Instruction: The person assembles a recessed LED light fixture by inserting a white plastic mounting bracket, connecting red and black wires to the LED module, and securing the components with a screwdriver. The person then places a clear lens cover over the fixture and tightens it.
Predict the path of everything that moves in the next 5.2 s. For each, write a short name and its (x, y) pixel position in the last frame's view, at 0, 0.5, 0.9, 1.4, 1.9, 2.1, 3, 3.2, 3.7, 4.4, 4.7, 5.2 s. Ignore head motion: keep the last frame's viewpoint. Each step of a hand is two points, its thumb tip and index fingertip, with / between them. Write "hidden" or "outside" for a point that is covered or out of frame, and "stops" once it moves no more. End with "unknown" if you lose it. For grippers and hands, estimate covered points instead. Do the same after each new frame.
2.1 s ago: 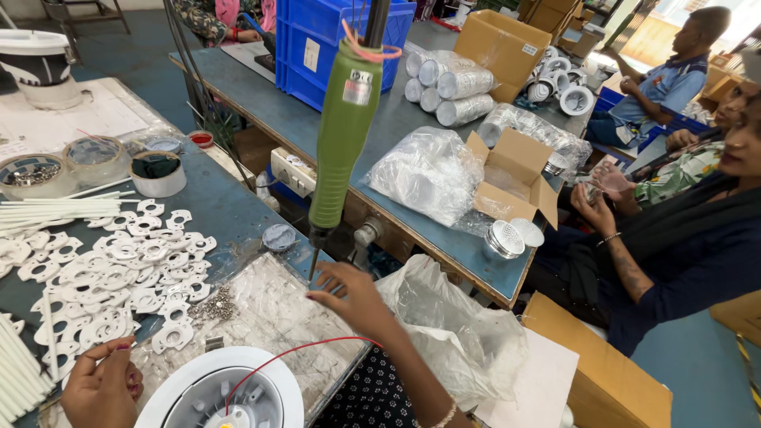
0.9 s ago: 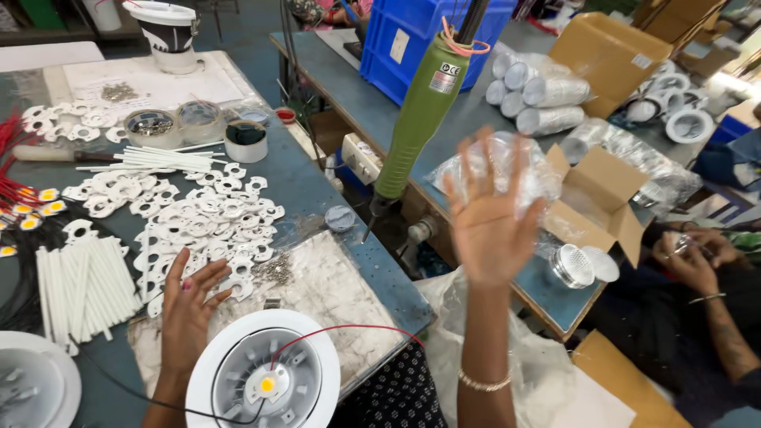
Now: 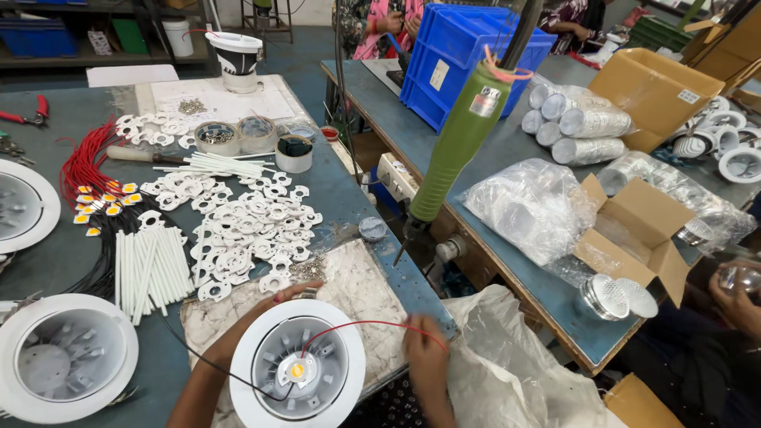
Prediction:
white round LED light fixture: (297, 366) (296, 372) (308, 378) (309, 389) (292, 396) (290, 396) (314, 392) (314, 394) (315, 388) stops
green electric screwdriver: (458, 145) (458, 145) (458, 145) (458, 145) (458, 145) (458, 145) (458, 145) (458, 145) (492, 174) (479, 285) (467, 284) (463, 288)
red wire lead: (363, 322) (369, 323) (301, 323) (248, 319) (217, 349) (224, 333) stops
black wire lead: (220, 369) (220, 376) outside outside (356, 423) stops
left hand: (283, 299)/(316, 280) (292, 358)/(301, 359) (277, 393)/(275, 371) (308, 425)/(300, 395) outside/(188, 376) (271, 421)/(273, 393) (292, 390)/(291, 395) (297, 389)/(294, 396) (290, 390)/(295, 393) (292, 389)/(298, 391) (296, 386)/(298, 388) (307, 383)/(304, 387)
right hand: (414, 320)/(409, 334) (328, 422)/(342, 382) (343, 353)/(335, 342) (312, 344)/(296, 331) (309, 328)/(291, 323) (348, 290)/(335, 300) (428, 276)/(423, 275) (494, 198)/(505, 176) (538, 151)/(458, 171) (543, 317)/(418, 316) (505, 327)/(384, 322) (502, 334)/(385, 319)

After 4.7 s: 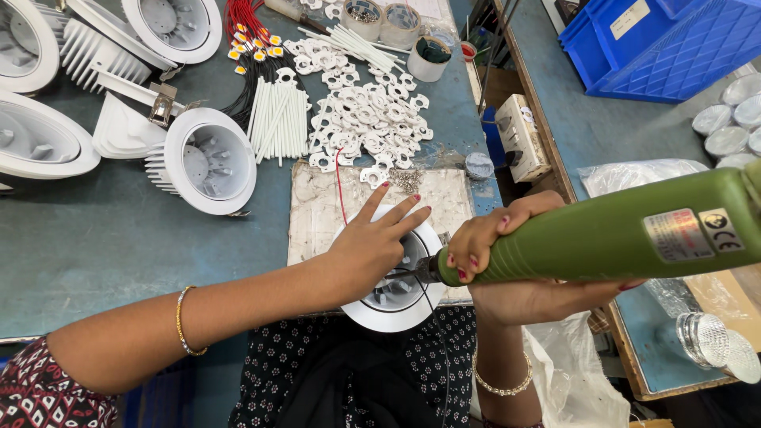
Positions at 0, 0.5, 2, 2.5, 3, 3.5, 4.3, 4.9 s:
green electric screwdriver: (606, 235) (596, 238) (589, 236) (584, 240) (585, 244) (580, 246) (587, 244) (594, 251)
right hand: (656, 285)/(514, 231) (644, 292)/(511, 231) (632, 293)/(503, 230) (625, 303)/(492, 232) (620, 303)/(493, 234) (601, 308)/(499, 231) (631, 309)/(499, 238) (638, 309)/(507, 240)

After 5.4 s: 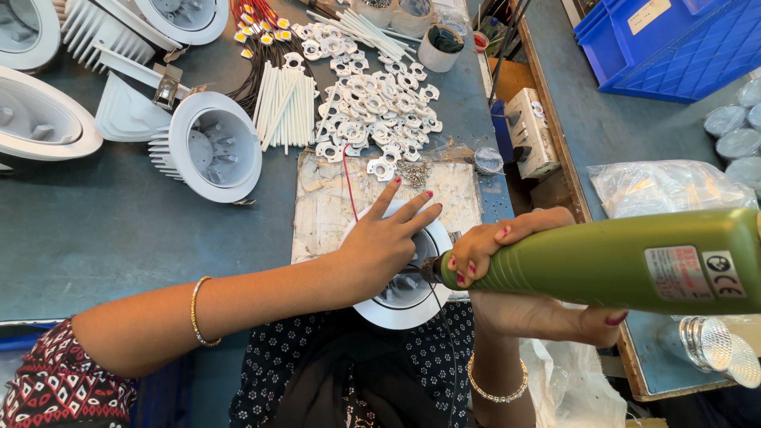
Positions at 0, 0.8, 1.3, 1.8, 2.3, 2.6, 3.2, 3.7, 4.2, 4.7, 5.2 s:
white round LED light fixture: (400, 269) (400, 270) (400, 269) (403, 269) (400, 261) (404, 272) (402, 268) (399, 267) (398, 265) (402, 264) (409, 257)
green electric screwdriver: (606, 262) (606, 260) (591, 260) (590, 255) (586, 258) (570, 265) (606, 240) (566, 204) (580, 248) (577, 224) outside
left hand: (385, 264)/(386, 265) (388, 265)/(389, 265) (394, 265)/(391, 265) (397, 265)/(394, 263) (397, 241)/(364, 153) (378, 265)/(365, 197) (375, 262)/(391, 217) (373, 263)/(389, 216) (373, 261)/(393, 226) (373, 253)/(389, 228) (379, 248)/(392, 227)
right hand: (647, 322)/(517, 236) (654, 333)/(517, 251) (610, 325)/(497, 238) (610, 320)/(500, 236) (493, 251)/(503, 237) (486, 267)/(494, 254) (492, 223)/(501, 212) (480, 209)/(489, 200) (465, 225)/(480, 210) (452, 208)/(468, 207) (634, 157)/(622, 149)

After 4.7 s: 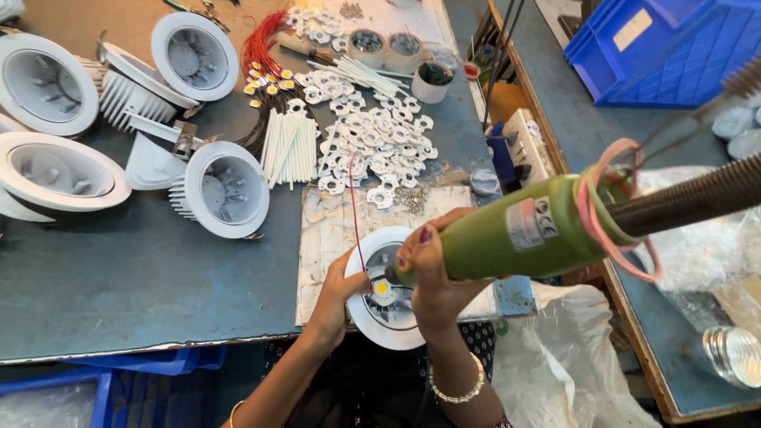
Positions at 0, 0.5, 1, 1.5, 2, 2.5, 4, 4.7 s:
white round LED light fixture: (395, 288) (402, 280) (398, 300) (400, 280) (413, 291) (404, 293) stops
green electric screwdriver: (505, 235) (686, 165) (700, 102) stops
red wire lead: (354, 216) (354, 216) (354, 216) (363, 256) (335, 287) (326, 315) stops
black wire lead: (430, 321) (430, 321) (430, 321) (440, 299) (492, 296) (431, 299) (391, 272) (385, 271)
left hand: (366, 279)/(381, 253) (371, 273)/(385, 252) (362, 296)/(386, 255) (371, 281)/(376, 237) (389, 301)/(377, 245) (370, 285)/(355, 231) (366, 254)/(380, 250) (372, 250)/(381, 254)
right hand: (420, 230)/(436, 227) (570, 171)/(563, 164) (607, 252)/(649, 248) (463, 296)/(449, 272) (443, 284)/(446, 243) (461, 296)/(459, 284) (392, 281)/(402, 284) (387, 276)/(397, 276)

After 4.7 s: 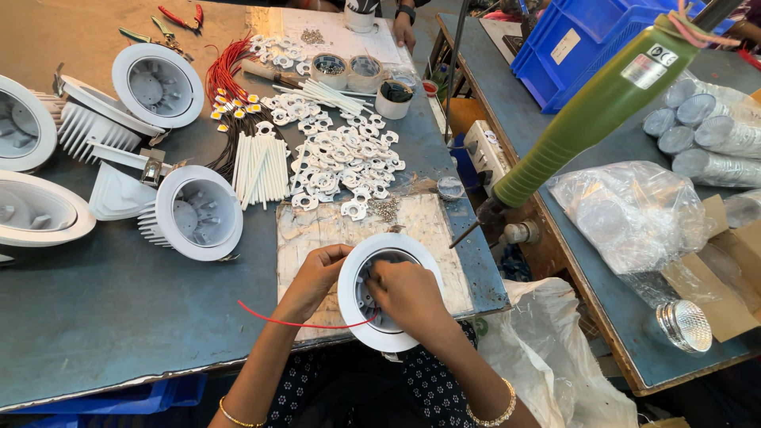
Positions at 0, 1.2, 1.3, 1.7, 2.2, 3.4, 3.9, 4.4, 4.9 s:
red wire lead: (303, 325) (303, 325) (303, 325) (303, 325) (303, 325) (342, 354) (452, 255) (391, 310) (388, 309)
black wire lead: (370, 276) (327, 217) (326, 218) (322, 217) (350, 215) (333, 196) (336, 209) (338, 222) (338, 222)
left hand: (356, 257)/(365, 260) (292, 182)/(297, 182) (291, 179)/(296, 179) (273, 169)/(278, 171) (350, 223)/(348, 219) (353, 234)/(356, 246) (350, 266)/(351, 255) (350, 265)/(356, 260) (351, 266)/(357, 260)
right hand: (372, 280)/(382, 280) (379, 297)/(387, 301) (379, 297)/(388, 302) (381, 294)/(392, 301) (377, 289)/(387, 294) (377, 326)/(378, 300) (448, 272)/(435, 282) (387, 294)/(397, 302) (384, 292)/(393, 300)

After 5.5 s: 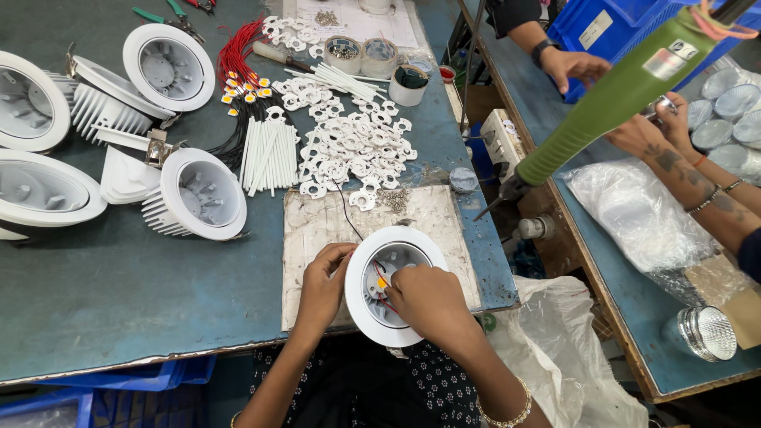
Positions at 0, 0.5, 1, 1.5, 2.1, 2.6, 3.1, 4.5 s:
white round LED light fixture: (396, 287) (397, 286) (397, 287) (399, 285) (377, 243) (393, 248) (403, 288) (380, 296)
red wire lead: (384, 285) (382, 280) (380, 280) (378, 275) (364, 248) (356, 232) (359, 226) (366, 205)
left hand: (353, 256)/(360, 250) (353, 256)/(361, 250) (353, 256)/(361, 251) (355, 255)/(362, 249) (337, 233)/(346, 227) (352, 229)/(357, 224) (338, 198)/(337, 198) (354, 290)/(360, 282)
right hand: (387, 290)/(399, 299) (387, 291)/(399, 299) (386, 293)/(397, 301) (388, 287)/(400, 294) (361, 248)/(364, 238) (376, 259)/(382, 255) (422, 264)/(426, 225) (412, 284)/(422, 246)

